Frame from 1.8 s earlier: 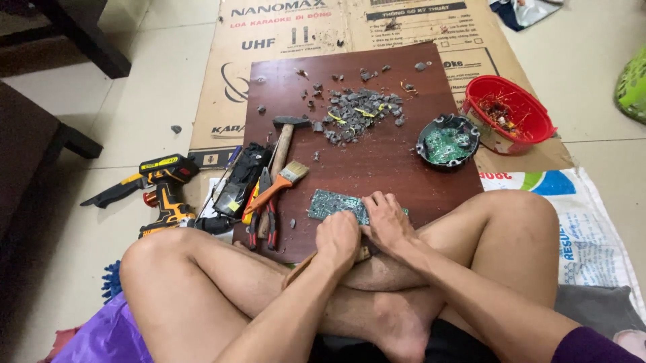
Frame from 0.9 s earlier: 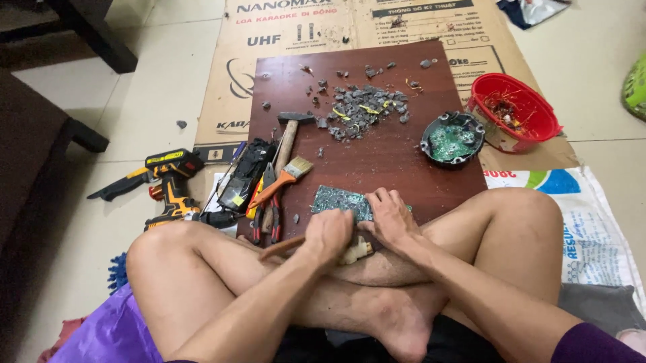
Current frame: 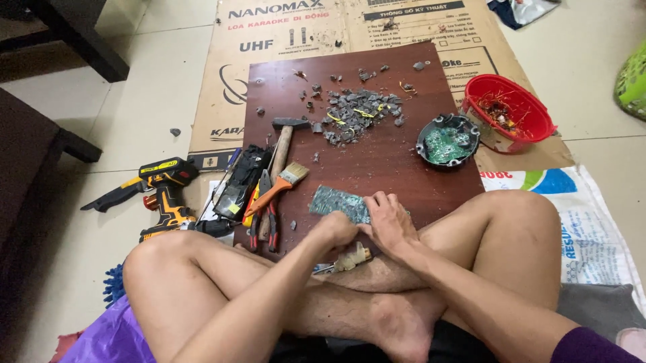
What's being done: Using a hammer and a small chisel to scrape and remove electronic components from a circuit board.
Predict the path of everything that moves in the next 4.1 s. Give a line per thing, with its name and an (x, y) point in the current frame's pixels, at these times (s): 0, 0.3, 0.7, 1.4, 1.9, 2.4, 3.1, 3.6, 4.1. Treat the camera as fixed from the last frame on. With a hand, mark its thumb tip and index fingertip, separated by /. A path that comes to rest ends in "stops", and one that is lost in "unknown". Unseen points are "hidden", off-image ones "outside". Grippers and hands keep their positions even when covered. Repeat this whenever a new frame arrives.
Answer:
wooden-handled scraping knife: (324, 254) (331, 257) (323, 268) (324, 259) hidden hidden hidden (326, 249) (307, 245)
left hand: (365, 237)/(348, 242) (348, 228)/(350, 243) (342, 224)/(347, 231) (338, 222)/(344, 241) (341, 218)/(336, 230) (346, 217)/(339, 231) (347, 222)/(337, 232) (349, 217)/(345, 232) (344, 220)/(339, 222)
right hand: (362, 228)/(366, 201) (360, 225)/(369, 201) (355, 205)/(353, 175) (346, 235)/(347, 190) (351, 229)/(346, 190) (351, 231)/(348, 190) (345, 235)/(353, 186) (350, 232)/(354, 186) (356, 231)/(356, 187)

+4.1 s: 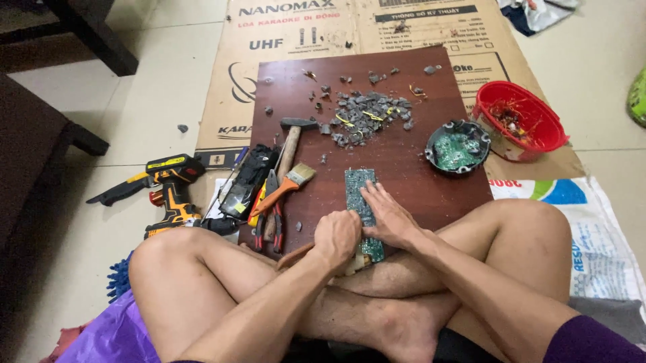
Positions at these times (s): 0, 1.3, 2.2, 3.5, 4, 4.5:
rectangular green circuit board: (363, 213) (361, 194) (352, 222) stops
wooden-handled scraping knife: (312, 246) (336, 242) (343, 252) (346, 259) (351, 273) (351, 270)
left hand: (350, 222)/(344, 225) (345, 223)/(347, 238) (354, 231)/(349, 246) (356, 228)/(361, 245) (357, 225)/(368, 240) (359, 227)/(368, 240)
right hand: (362, 234)/(363, 190) (374, 224)/(378, 202) (365, 235)/(367, 207) (367, 234)/(369, 206) stops

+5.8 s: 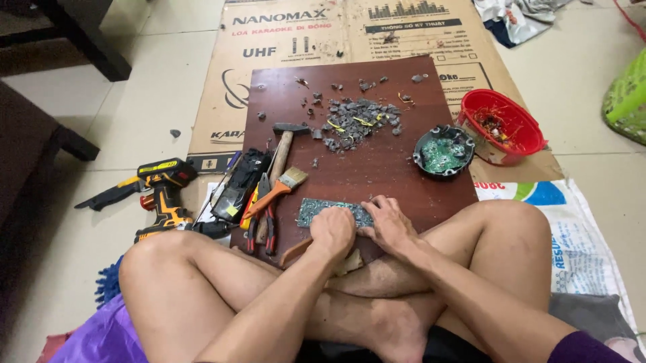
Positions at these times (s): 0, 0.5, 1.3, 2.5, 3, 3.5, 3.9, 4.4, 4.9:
rectangular green circuit board: (346, 215) (345, 236) (345, 238) (351, 232) (346, 239) (351, 233) stops
wooden-handled scraping knife: (312, 242) (288, 254) (282, 250) (299, 247) (288, 243) (297, 251) (299, 256) (300, 263) (303, 249)
left hand: (342, 218)/(342, 229) (341, 231)/(325, 235) (341, 232)/(328, 238) (343, 228)/(331, 234) (334, 219)/(322, 228) (334, 229)/(332, 233) (342, 229)/(331, 235) (347, 229)/(334, 239) (338, 233)/(334, 237)

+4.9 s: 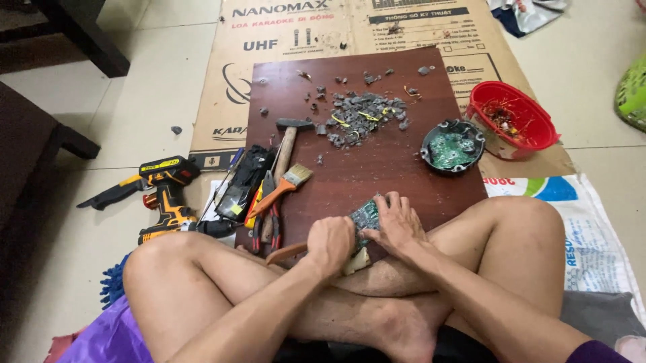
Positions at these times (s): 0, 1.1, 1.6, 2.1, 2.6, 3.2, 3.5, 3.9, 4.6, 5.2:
rectangular green circuit board: (358, 227) (359, 227) (358, 225) (367, 208) (371, 216) (373, 224) (374, 223) (374, 224) (374, 221) (374, 218)
wooden-handled scraping knife: (307, 247) (307, 253) (285, 240) (267, 216) (283, 233) (291, 225) (298, 213) (297, 212) (294, 225) (298, 221)
left hand: (343, 230)/(339, 235) (346, 221)/(338, 232) (324, 213)/(323, 219) (312, 215)/(312, 216) (328, 228)/(327, 230) (341, 229)/(334, 231) (339, 225)/(335, 230) (338, 227)/(331, 229) (341, 231)/(336, 234) (338, 223)/(337, 227)
right hand: (363, 233)/(377, 199) (362, 231)/(375, 198) (375, 214)/(367, 188) (366, 221)/(353, 196) (358, 234)/(363, 203) (363, 244)/(360, 211) (363, 243)/(360, 211) (363, 243)/(360, 212) (363, 239)/(360, 209) (363, 236)/(363, 206)

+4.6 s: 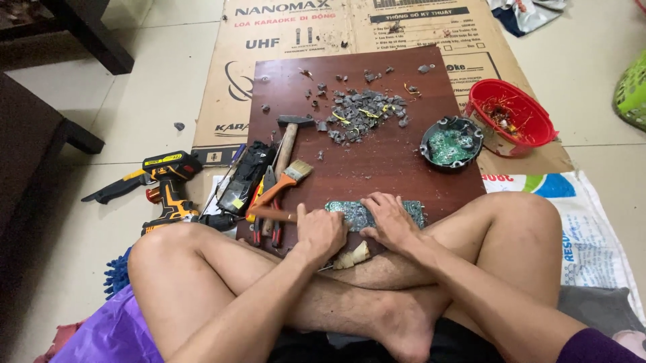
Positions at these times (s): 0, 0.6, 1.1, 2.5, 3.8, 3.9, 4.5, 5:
wooden-handled scraping knife: (296, 218) (300, 214) (290, 213) (294, 211) (335, 251) (335, 252) (317, 251) (305, 242)
left hand: (342, 224)/(337, 227) (339, 216)/(338, 220) (337, 211)/(331, 217) (337, 216)/(337, 221) (353, 236)/(350, 249) (349, 235)/(348, 249) (350, 228)/(346, 231) (345, 225)/(340, 230)

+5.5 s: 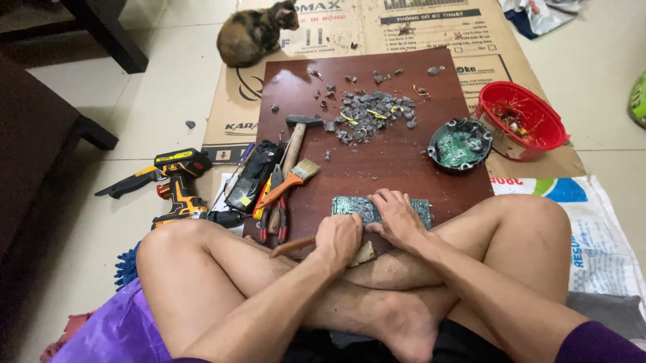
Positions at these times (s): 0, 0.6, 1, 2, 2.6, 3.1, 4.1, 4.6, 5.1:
wooden-handled scraping knife: (314, 241) (309, 232) (304, 233) (304, 247) (311, 253) (312, 235) (304, 246) (306, 257) (321, 258)

